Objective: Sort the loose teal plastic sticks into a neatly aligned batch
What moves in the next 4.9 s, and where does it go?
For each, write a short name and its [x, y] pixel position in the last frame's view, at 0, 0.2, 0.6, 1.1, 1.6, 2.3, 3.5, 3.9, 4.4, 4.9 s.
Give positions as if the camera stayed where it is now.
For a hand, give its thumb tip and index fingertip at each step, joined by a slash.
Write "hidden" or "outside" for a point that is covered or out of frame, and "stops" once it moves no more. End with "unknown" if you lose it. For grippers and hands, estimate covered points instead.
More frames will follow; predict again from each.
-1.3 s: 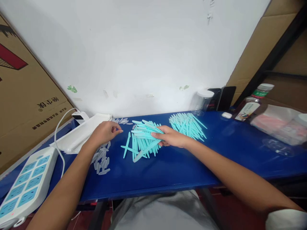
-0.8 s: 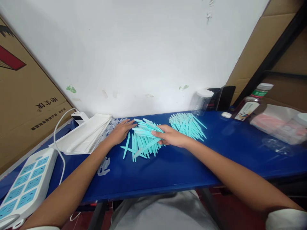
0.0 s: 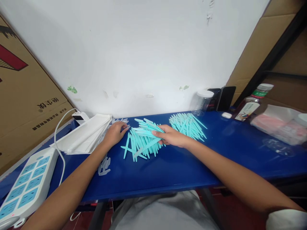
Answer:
bunch of teal plastic sticks: [148, 132] [148, 132] [147, 132] [147, 132] [147, 133] [147, 133] [145, 137] [145, 137] [151, 124] [137, 135]
clear plastic cap: hidden [128, 129] [129, 124] [133, 127] [133, 125] [134, 125] hidden hidden hidden hidden
left hand: [128, 129]/[128, 128] [127, 129]/[126, 129] [129, 125]/[128, 126] [134, 126]/[134, 125] [133, 127]/[132, 123] [132, 126]/[130, 124] [137, 131]/[132, 126] [138, 131]/[134, 127] [141, 133]/[143, 128] [148, 132]/[158, 137]
right hand: [152, 133]/[155, 136] [151, 134]/[156, 136] [152, 134]/[156, 137] [152, 135]/[154, 138] [152, 135]/[153, 138] [152, 135]/[154, 138] [150, 140]/[154, 143] [150, 140]/[153, 144] [155, 122]/[157, 129] [142, 142]/[144, 151]

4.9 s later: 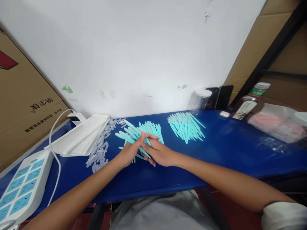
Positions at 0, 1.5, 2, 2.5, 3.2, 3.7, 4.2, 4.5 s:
bunch of teal plastic sticks: [135, 136] [126, 134] [127, 133] [126, 133] [141, 143] [138, 140] [137, 140] [136, 140]
left hand: [146, 133]/[156, 137] [136, 127]/[139, 132] [136, 127]/[139, 132] [135, 127]/[139, 132] [152, 144]/[155, 153] [149, 137]/[153, 146] [148, 137]/[147, 149] [147, 138]/[145, 148]
right hand: [141, 143]/[143, 152] [178, 123]/[181, 123] [171, 124]/[175, 125] [174, 124]/[172, 123] [147, 137]/[155, 142] [153, 125]/[152, 127] [160, 115]/[155, 118] [158, 122]/[151, 122]

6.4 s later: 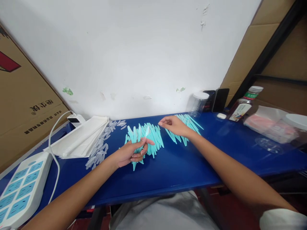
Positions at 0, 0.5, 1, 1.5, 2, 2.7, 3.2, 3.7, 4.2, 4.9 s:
few capped teal sticks: hidden [149, 138] [151, 137] [150, 139] [149, 137] [147, 137] [150, 134] [179, 125] [183, 128] hidden
left hand: [147, 139]/[153, 146] [150, 143]/[157, 154] [149, 139]/[149, 152] [147, 138]/[149, 155] [147, 140]/[141, 152] [144, 135]/[137, 156] [145, 135]/[144, 157] [147, 138]/[157, 149] [147, 138]/[156, 148] [150, 141]/[155, 152]
right hand: [159, 124]/[160, 126] [147, 138]/[146, 142] [151, 128]/[150, 133] [150, 131]/[150, 131] [150, 142]/[143, 137] [147, 141]/[148, 139] [150, 134]/[151, 135] [176, 123]/[183, 122] [175, 125]/[182, 123] [168, 116]/[168, 118]

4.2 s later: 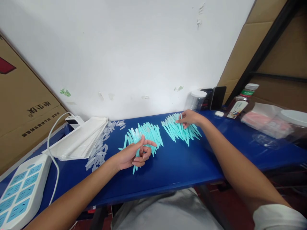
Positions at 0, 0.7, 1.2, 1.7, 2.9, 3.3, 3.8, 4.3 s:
bunch of teal plastic sticks: [138, 142] [139, 142] [141, 143] [142, 141] [143, 145] [148, 141] [149, 131] [148, 133]
left hand: [146, 137]/[155, 147] [149, 140]/[154, 151] [151, 143]/[157, 155] [150, 142]/[154, 153] [155, 150]/[156, 159] [156, 150]/[153, 154] [146, 136]/[143, 149] [147, 137]/[151, 150]
right hand: [174, 124]/[180, 122] [167, 115]/[167, 117] [147, 138]/[148, 140] [152, 128]/[150, 130] [143, 143]/[146, 147] [145, 134]/[147, 140] [151, 129]/[147, 130] [146, 135]/[155, 139]

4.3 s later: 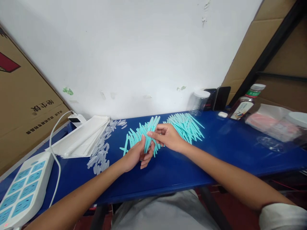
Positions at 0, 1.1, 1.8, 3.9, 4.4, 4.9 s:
bunch of teal plastic sticks: [150, 133] [184, 126] hidden hidden hidden hidden
left hand: [148, 137]/[152, 150] [141, 131]/[141, 130] [140, 142]/[140, 140] unknown
right hand: [148, 135]/[157, 139] [178, 123]/[187, 126] [180, 123]/[185, 124] [177, 119]/[180, 120] [150, 135]/[162, 134] [155, 135]/[159, 135]

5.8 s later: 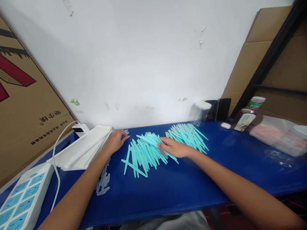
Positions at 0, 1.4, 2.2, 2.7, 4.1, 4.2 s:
small bunch of teal plastic sticks: [156, 143] [158, 139] [156, 137] stops
clear plastic cap: [128, 137] [138, 132] [139, 133] [141, 134] stops
left hand: [129, 136]/[127, 137] [137, 134]/[138, 131] [137, 134]/[137, 131] [139, 136]/[139, 133] [131, 137]/[130, 138] [131, 136]/[130, 138]
right hand: [157, 143]/[164, 151] [160, 139]/[170, 150] [162, 140]/[170, 143] stops

